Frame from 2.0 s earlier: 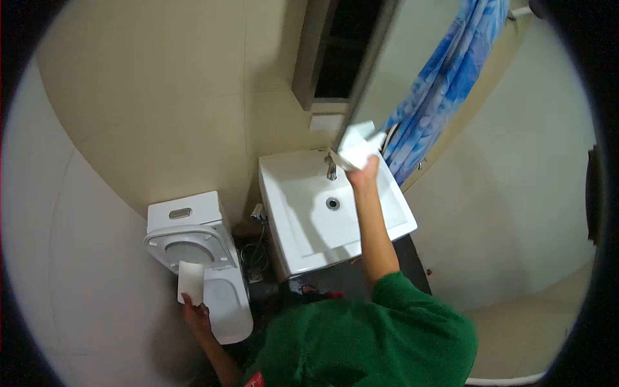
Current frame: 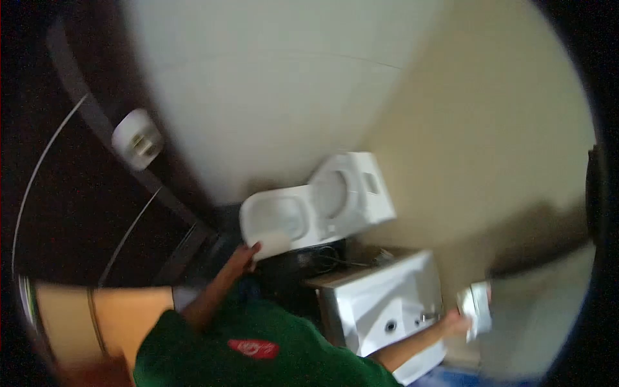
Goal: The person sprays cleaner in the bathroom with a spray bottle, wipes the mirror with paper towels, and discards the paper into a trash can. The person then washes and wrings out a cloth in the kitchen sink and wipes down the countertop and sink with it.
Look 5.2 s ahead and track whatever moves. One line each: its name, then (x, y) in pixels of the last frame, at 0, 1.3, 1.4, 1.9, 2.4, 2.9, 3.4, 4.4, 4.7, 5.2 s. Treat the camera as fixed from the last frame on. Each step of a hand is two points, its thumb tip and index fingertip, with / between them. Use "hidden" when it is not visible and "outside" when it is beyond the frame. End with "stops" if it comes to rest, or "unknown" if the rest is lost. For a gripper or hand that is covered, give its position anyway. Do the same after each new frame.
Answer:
white paper towel roll: (271, 244) (91, 327) (82, 331) (57, 345) hidden hidden hidden hidden hidden hidden
crumpled white paper towel: (476, 308) (97, 341) (91, 339) (66, 356) hidden hidden (86, 372) hidden (25, 199) (50, 217)
black trash can: hidden (58, 209) (58, 209) (58, 209) (58, 209) (58, 209) (58, 209) (58, 209) (58, 209) (54, 224)
left hand: (260, 243)/(260, 250) (87, 337)/(91, 331) (81, 339)/(84, 334) (61, 359)/(62, 354) unknown
right hand: (463, 304)/(470, 305) (86, 338)/(84, 336) (74, 328)/(74, 326) unknown

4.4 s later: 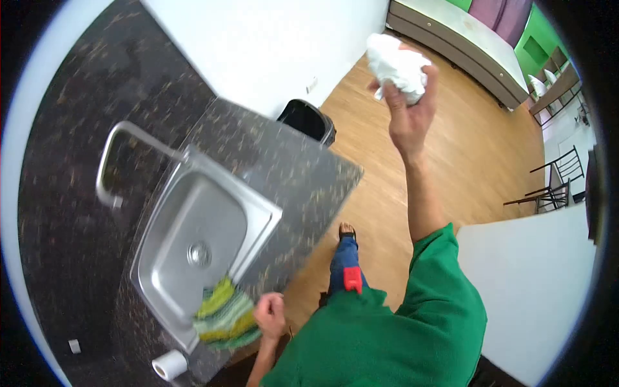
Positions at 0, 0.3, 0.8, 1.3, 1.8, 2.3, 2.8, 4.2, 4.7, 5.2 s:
crumpled white paper towel: (398, 67) (310, 83) (310, 137) (310, 137) (310, 137) (348, 160) (382, 184) (402, 185) (410, 189) (399, 228)
black trash can: (308, 123) (308, 123) (297, 142) (358, 168) (389, 184) (388, 190) (388, 190) (388, 190) (388, 190) (362, 164)
yellow and green wrapper: hidden hidden hidden hidden hidden hidden hidden (388, 206) (408, 201) (393, 233)
left hand: (277, 300)/(277, 298) (308, 255)/(302, 260) (308, 259)/(299, 266) (309, 258)/(299, 266) (379, 251)/(375, 250) (401, 242)/(400, 245) (400, 196)/(399, 198) (402, 203)/(399, 202) (408, 202)/(404, 200) (397, 236)/(390, 234)
right hand: (377, 84)/(397, 60) (313, 94)/(315, 76) (313, 145)/(320, 143) (374, 180)/(376, 176) (404, 203)/(407, 204) (373, 196)/(375, 192) (384, 189)/(385, 183) (384, 200)/(386, 198) (417, 198)/(413, 192) (386, 175)/(387, 169)

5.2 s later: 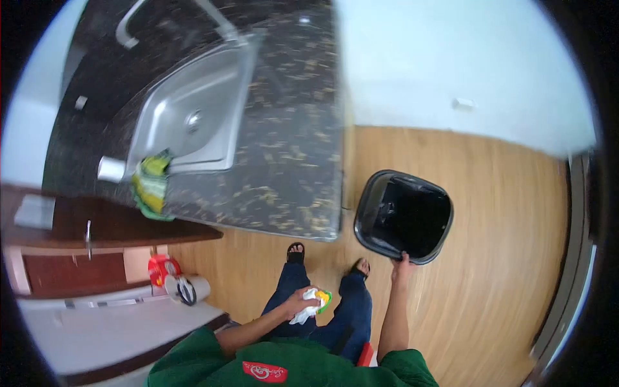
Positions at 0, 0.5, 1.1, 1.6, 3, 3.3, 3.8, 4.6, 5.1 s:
crumpled white paper towel: (307, 308) (208, 319) (143, 312) (113, 262) (109, 216) (116, 203) (108, 218) hidden hidden
black trash can: (403, 217) (450, 164) stops
yellow and green wrapper: (323, 298) (231, 303) (157, 298) (117, 250) hidden hidden hidden hidden hidden
brown wooden door: (97, 221) (97, 221) (97, 221) (83, 193) (127, 118) stops
left hand: (320, 304)/(322, 293) (232, 308)/(231, 303) (158, 300)/(158, 297) (117, 255)/(114, 246) (111, 257)/(114, 255) (124, 278)/(127, 277) (133, 262)/(136, 263) (126, 227)/(127, 222) (143, 261)/(146, 257)
right hand: (403, 252)/(412, 250) (409, 179)/(417, 176) (136, 196)/(131, 180) (141, 233)/(141, 231) (120, 218)/(121, 211) (124, 203)/(124, 192) (124, 259)/(125, 259) (149, 296)/(153, 295) (141, 275)/(141, 275)

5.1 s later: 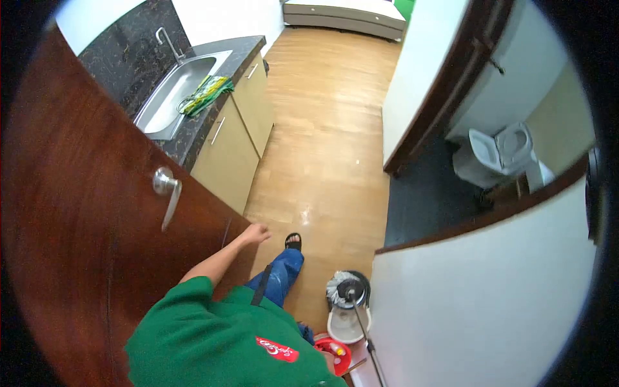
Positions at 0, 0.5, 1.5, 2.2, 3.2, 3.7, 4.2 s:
green and yellow striped cloth: (206, 95) (201, 93) (210, 83) (193, 122) (202, 80) stops
round metal sink strainer: (182, 104) (182, 104) (182, 104) (182, 104) (182, 96) (174, 85) (178, 88)
left hand: (271, 234)/(267, 233) (227, 68)/(222, 68) (218, 76)/(208, 70) (200, 114)/(188, 124) (182, 100)/(180, 101) (177, 91)/(176, 90) (179, 96)/(178, 95)
right hand: (320, 354)/(319, 352) (354, 242)/(353, 244) (328, 76)/(329, 77) (292, 68)/(293, 70) (285, 59)/(285, 61) stops

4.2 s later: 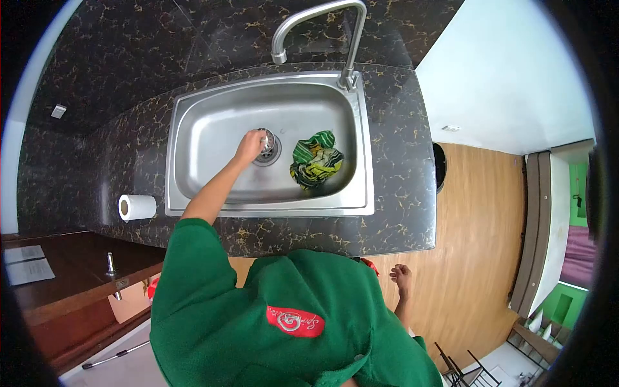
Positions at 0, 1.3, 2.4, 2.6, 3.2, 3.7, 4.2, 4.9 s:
green and yellow striped cloth: (316, 160) (316, 160) (316, 160) (316, 160) (316, 160) (299, 140) (287, 122) (308, 108)
round metal sink strainer: (263, 140) (259, 143) (228, 141) (217, 141) (220, 136) stops
left hand: (261, 142)/(263, 139) (262, 146)/(260, 143) (230, 144)/(231, 140) (217, 141)/(218, 138) (309, 146)/(306, 144) (286, 85)/(287, 90) (271, 82)/(277, 88) (291, 101)/(296, 95)
right hand: (397, 267)/(395, 266) (276, 139)/(275, 134) (310, 119)/(312, 107) (351, 80)/(366, 72) (342, 83)/(346, 68) (301, 115)/(301, 105) (290, 131)/(291, 119) (309, 95)/(311, 92)

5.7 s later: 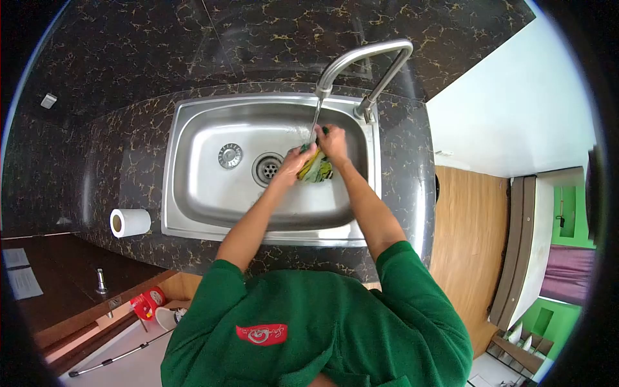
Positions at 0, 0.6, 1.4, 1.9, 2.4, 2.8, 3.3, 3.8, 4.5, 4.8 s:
green and yellow striped cloth: (315, 163) (302, 148) (307, 144) (315, 162) (299, 184) (280, 167) (291, 166) (267, 158) (310, 205) (315, 207)
round metal sink strainer: (230, 156) (230, 156) (230, 156) (230, 156) (230, 156) (230, 156) (230, 156) (230, 156) (258, 151) (295, 144)
left hand: (315, 145)/(316, 150) (295, 137)/(303, 142) (312, 160)/(306, 137) (309, 166)/(308, 145) (290, 179)/(306, 169) (274, 160)/(276, 156) (283, 157)/(286, 152) (260, 153)/(261, 150) (256, 150)/(251, 152) (291, 142)/(288, 142)
right hand: (313, 127)/(324, 130) (286, 142)/(296, 133) (314, 142)/(307, 132) (317, 165)/(319, 147) (309, 170)/(288, 168) (275, 174)/(281, 155) (311, 149)/(284, 157) (261, 167)/(267, 161) (319, 218)/(322, 198) (324, 219)/(328, 199)

